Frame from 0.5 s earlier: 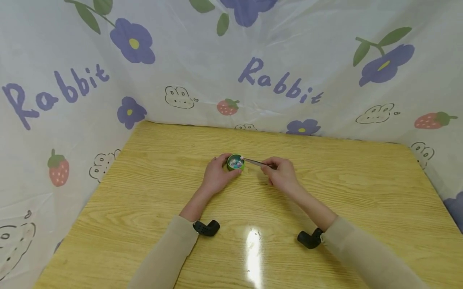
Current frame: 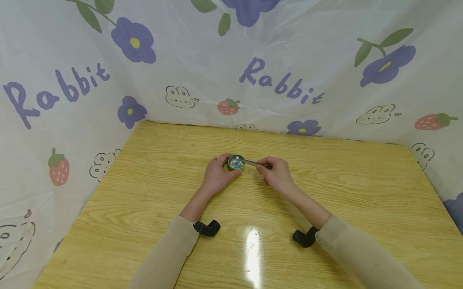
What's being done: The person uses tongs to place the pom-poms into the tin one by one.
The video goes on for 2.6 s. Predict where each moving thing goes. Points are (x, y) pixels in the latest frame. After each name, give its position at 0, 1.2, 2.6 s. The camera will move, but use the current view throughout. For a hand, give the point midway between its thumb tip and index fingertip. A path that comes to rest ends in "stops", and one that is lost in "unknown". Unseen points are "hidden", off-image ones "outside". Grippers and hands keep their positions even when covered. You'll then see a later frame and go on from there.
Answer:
metal tweezer tongs: (255, 163) (275, 166) (307, 174)
right hand: (250, 165) (269, 169) (302, 178)

